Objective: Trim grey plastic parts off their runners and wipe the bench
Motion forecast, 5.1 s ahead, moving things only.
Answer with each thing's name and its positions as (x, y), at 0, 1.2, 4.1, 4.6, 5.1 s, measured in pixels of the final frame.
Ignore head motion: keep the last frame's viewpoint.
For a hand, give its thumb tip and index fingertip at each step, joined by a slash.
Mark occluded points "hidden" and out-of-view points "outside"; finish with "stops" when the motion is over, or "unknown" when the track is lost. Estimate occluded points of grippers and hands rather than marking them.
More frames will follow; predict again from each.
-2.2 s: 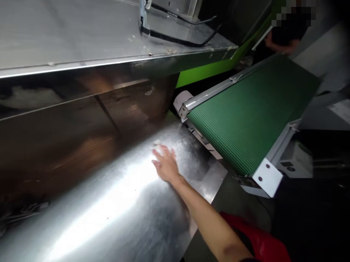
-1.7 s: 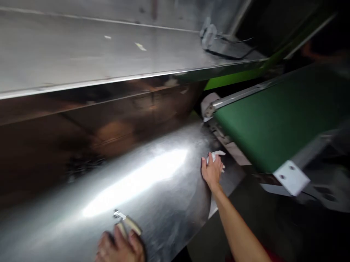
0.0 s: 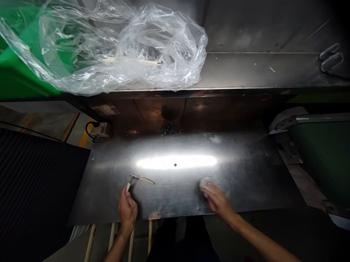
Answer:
white wiping cloth: (206, 185) (202, 162) (282, 152) (296, 201) (239, 146)
cream-handled cutters: (135, 180) hidden hidden (127, 183) (127, 183)
left hand: (128, 194)/(126, 185) (184, 169)/(178, 159) unknown
right hand: (210, 196)/(201, 189) (198, 178)/(195, 170) (269, 153)/(275, 151) (287, 192)/(295, 197) (223, 149)/(230, 145)

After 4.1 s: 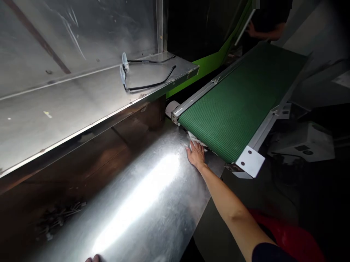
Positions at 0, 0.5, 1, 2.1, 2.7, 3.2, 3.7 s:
white wiping cloth: (194, 140) (222, 173) (161, 165) (147, 166) (114, 183) (115, 180) hidden
pile of small grey plastic parts: (60, 218) (60, 218) (60, 218) (82, 247) outside outside outside
right hand: (188, 148)/(191, 142) (214, 173)/(220, 168) (150, 182)/(156, 167) (151, 184)/(148, 174) (123, 196)/(118, 191) (124, 196)/(121, 189) unknown

